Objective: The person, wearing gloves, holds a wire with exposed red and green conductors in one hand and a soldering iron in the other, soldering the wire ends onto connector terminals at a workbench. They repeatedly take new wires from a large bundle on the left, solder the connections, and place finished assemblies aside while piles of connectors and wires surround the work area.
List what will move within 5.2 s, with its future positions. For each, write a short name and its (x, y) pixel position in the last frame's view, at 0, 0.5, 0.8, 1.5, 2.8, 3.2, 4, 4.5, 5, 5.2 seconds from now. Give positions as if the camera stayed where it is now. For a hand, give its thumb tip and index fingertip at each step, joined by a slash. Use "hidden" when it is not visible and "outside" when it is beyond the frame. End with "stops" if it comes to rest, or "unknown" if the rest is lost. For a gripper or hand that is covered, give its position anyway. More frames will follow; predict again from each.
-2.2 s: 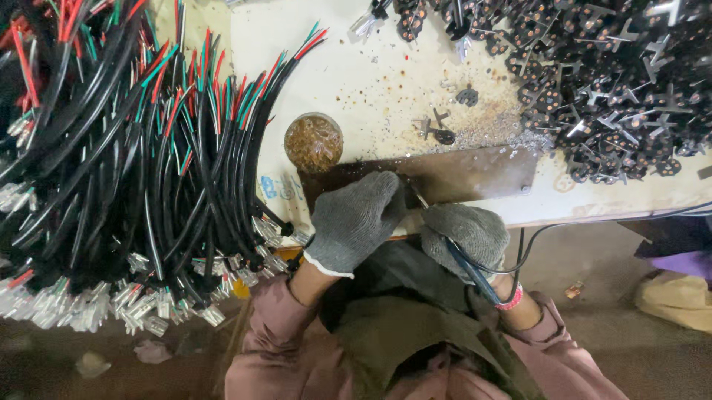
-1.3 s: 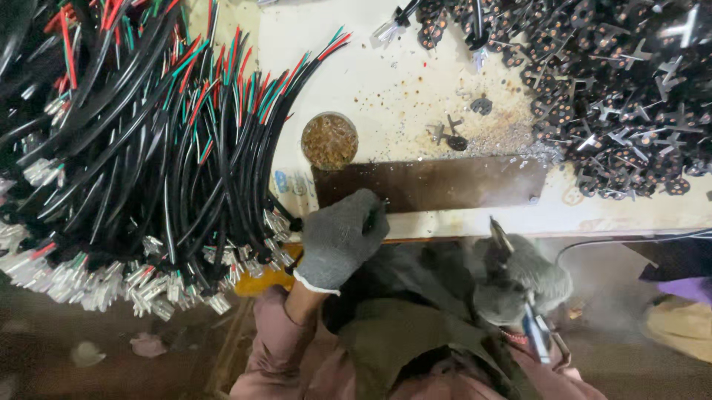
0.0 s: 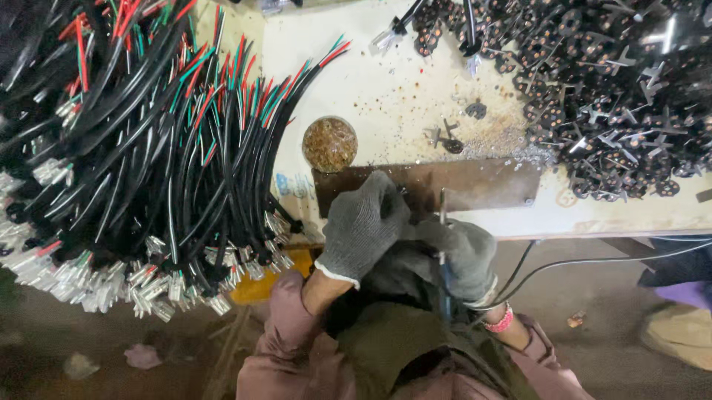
blue-handled soldering iron: (444, 258) (478, 251) (465, 250) (470, 243) (478, 237) (467, 243) (461, 239) (458, 228) (482, 258) (472, 263)
black cable with red and green leads: (395, 213) (411, 221) (404, 215) (404, 214) (283, 170) (368, 211) (408, 203) stops
round black connector with metal tab: (402, 190) (410, 190) (404, 198) (401, 200) (272, 135) (370, 192) (415, 200) stops
left hand: (403, 202)/(391, 197) (407, 204)/(395, 200) (399, 234)/(402, 219) (402, 231)/(396, 224) (302, 164)/(295, 161) (369, 220)/(368, 214) (407, 215)/(405, 203) (405, 208)/(404, 194) stops
right hand: (413, 244)/(425, 226) (425, 231)/(437, 218) (423, 232)/(439, 216) (423, 230)/(443, 199) (441, 214)/(459, 200) (431, 216)/(441, 203) (427, 215)/(438, 201) (419, 214)/(434, 193) (437, 229)/(450, 214) (444, 246)/(451, 236)

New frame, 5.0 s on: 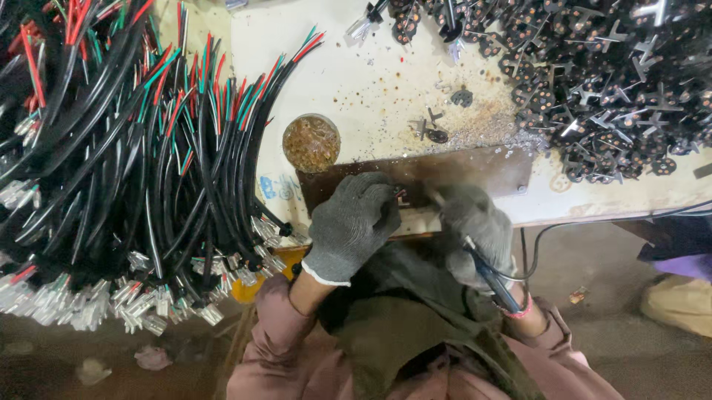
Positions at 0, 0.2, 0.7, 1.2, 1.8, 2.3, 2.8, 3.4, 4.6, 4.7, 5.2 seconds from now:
blue-handled soldering iron: (474, 253) (465, 257) (456, 257) (460, 257) (454, 256) (452, 260) (455, 260) (465, 182) (474, 226) (497, 258) (473, 235)
black cable with red and green leads: (394, 197) (394, 196) (396, 193) (398, 195) (395, 192) (395, 194) (398, 194) (368, 204) (392, 205) (408, 203) (378, 221)
round black connector with metal tab: (400, 196) (402, 195) (401, 190) (401, 191) (401, 190) (402, 195) (403, 193) (377, 198) (398, 200) (414, 197) hidden
left hand: (390, 202)/(388, 194) (391, 202)/(388, 193) (397, 202)/(393, 190) (397, 201)/(394, 191) (401, 206)/(391, 192) (396, 207)/(390, 192) (397, 203)/(393, 190) (371, 204)/(365, 201) (390, 213)/(386, 205) (403, 215)/(402, 203) (380, 231)/(361, 208)
right hand: (426, 226)/(439, 210) (436, 241)/(442, 230) (430, 238)/(433, 226) (431, 236)/(434, 224) (427, 237)/(427, 227) (439, 255)/(430, 233) (444, 247)/(435, 230) (442, 178)/(457, 164) (459, 231)/(459, 226) (462, 229)/(462, 225) (441, 207)/(454, 198)

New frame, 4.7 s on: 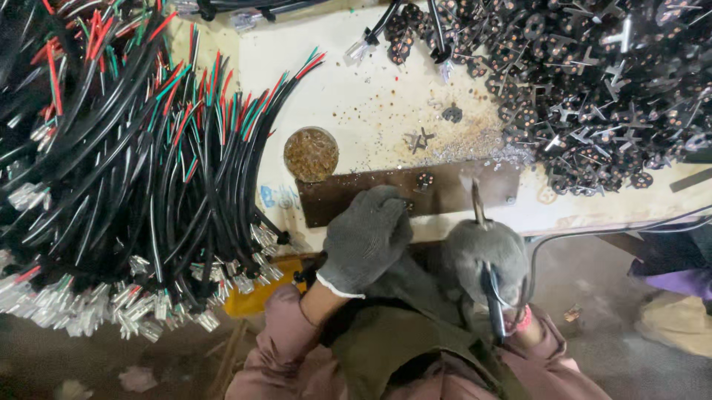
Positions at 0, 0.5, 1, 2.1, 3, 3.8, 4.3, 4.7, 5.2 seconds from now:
blue-handled soldering iron: (488, 267) (464, 240) (492, 175) (493, 271) (470, 249) (472, 263) (470, 261) (469, 250) (464, 254)
black cable with red and green leads: (403, 211) (374, 228) (466, 280) hidden hidden hidden hidden hidden hidden
black cable with red and green leads: hidden hidden hidden (415, 243) (394, 231) (393, 236) (401, 242) (402, 241) (407, 242)
left hand: (398, 222)/(397, 211) (376, 238)/(358, 215) (452, 300)/(470, 256) (383, 268)/(389, 248) (392, 243)/(390, 230) (394, 246)/(392, 236) (395, 254)/(396, 245) (403, 257)/(401, 243) (401, 254)/(402, 250)
right hand: (455, 239)/(454, 235) (433, 214)/(446, 206) (469, 227)/(475, 200) (457, 224)/(459, 216) (415, 231)/(420, 224) (420, 246)/(437, 222) (439, 244)/(439, 231) (418, 248)/(421, 231) (419, 242)/(435, 223)

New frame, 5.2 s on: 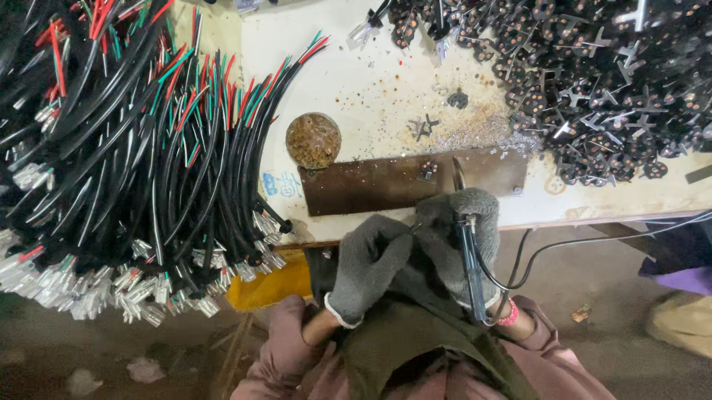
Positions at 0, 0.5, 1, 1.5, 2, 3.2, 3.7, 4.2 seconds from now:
blue-handled soldering iron: (468, 242) (471, 233) (460, 212) (475, 241) (468, 250) (465, 244) (459, 241) (464, 238)
black cable with red and green leads: (409, 230) (342, 215) (328, 204) (388, 185) (393, 183) (398, 183) stops
round black connector with metal tab: (427, 170) (427, 170) (427, 170) (398, 178) stops
left hand: (404, 242)/(405, 238) (347, 212)/(342, 208) (329, 197)/(324, 195) (390, 200)/(389, 185) (395, 197)/(390, 186) (402, 197)/(394, 189) stops
right hand: (423, 230)/(438, 210) (427, 215)/(453, 199) (431, 192)/(448, 176) (450, 217)/(452, 199) (447, 240)/(446, 222) (436, 228)/(436, 216) (431, 232)/(433, 217) (435, 225)/(435, 210)

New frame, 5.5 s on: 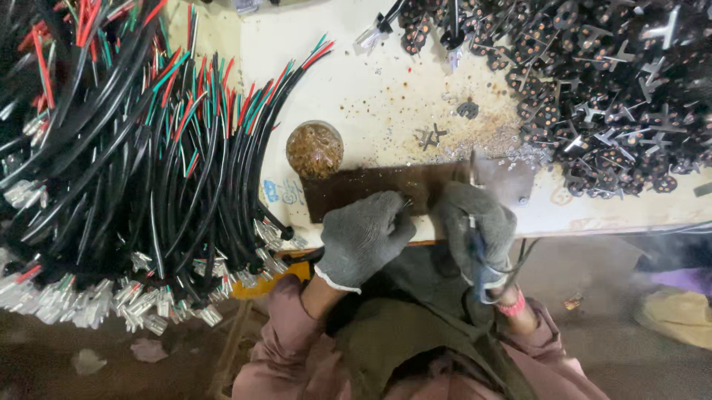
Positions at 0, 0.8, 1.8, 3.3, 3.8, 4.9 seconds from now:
blue-handled soldering iron: (476, 233) (429, 241) (467, 252) (482, 241) (463, 247) (463, 235)
black cable with red and green leads: (400, 209) (401, 202) (402, 223) (269, 176) (384, 223) (414, 200)
round black connector with metal tab: (407, 201) (407, 191) (397, 202) (253, 148) (389, 205) (419, 192)
left hand: (403, 216)/(394, 216) (407, 208)/(395, 200) (399, 236)/(397, 224) (277, 169)/(272, 166) (388, 234)/(384, 229) (411, 207)/(409, 195)
right hand: (469, 237)/(464, 219) (420, 249)/(406, 229) (437, 233)/(447, 221) (445, 213)/(467, 207) (431, 225)/(442, 214) (425, 215)/(443, 197)

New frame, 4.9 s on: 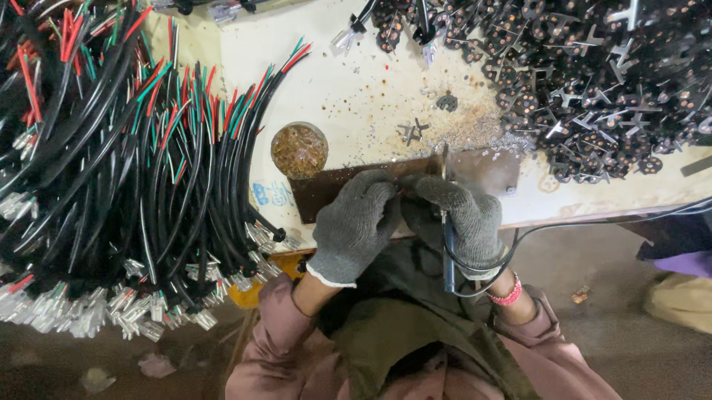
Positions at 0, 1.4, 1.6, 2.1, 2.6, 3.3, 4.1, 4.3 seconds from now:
blue-handled soldering iron: (447, 224) (458, 251) (456, 252) (454, 249) (456, 250) (503, 261) (473, 225) (429, 214)
black cable with red and green leads: (397, 193) (399, 194) (398, 192) (396, 190) (397, 189) (364, 204) (367, 199) (369, 198)
round black connector with metal tab: (402, 186) (403, 191) (401, 186) (399, 183) hidden hidden (375, 191) (376, 192)
left hand: (395, 201)/(392, 189) (396, 212)/(391, 197) (396, 207)/(391, 194) (394, 206)/(391, 194) (396, 206)/(391, 196) (371, 202)/(363, 201) stops
right hand: (409, 208)/(424, 188) (434, 240)/(437, 228) (441, 242)/(436, 224) (428, 237)/(431, 223) (449, 232)/(440, 216) (465, 228)/(473, 220) (458, 206)/(457, 180) (427, 223)/(417, 202)

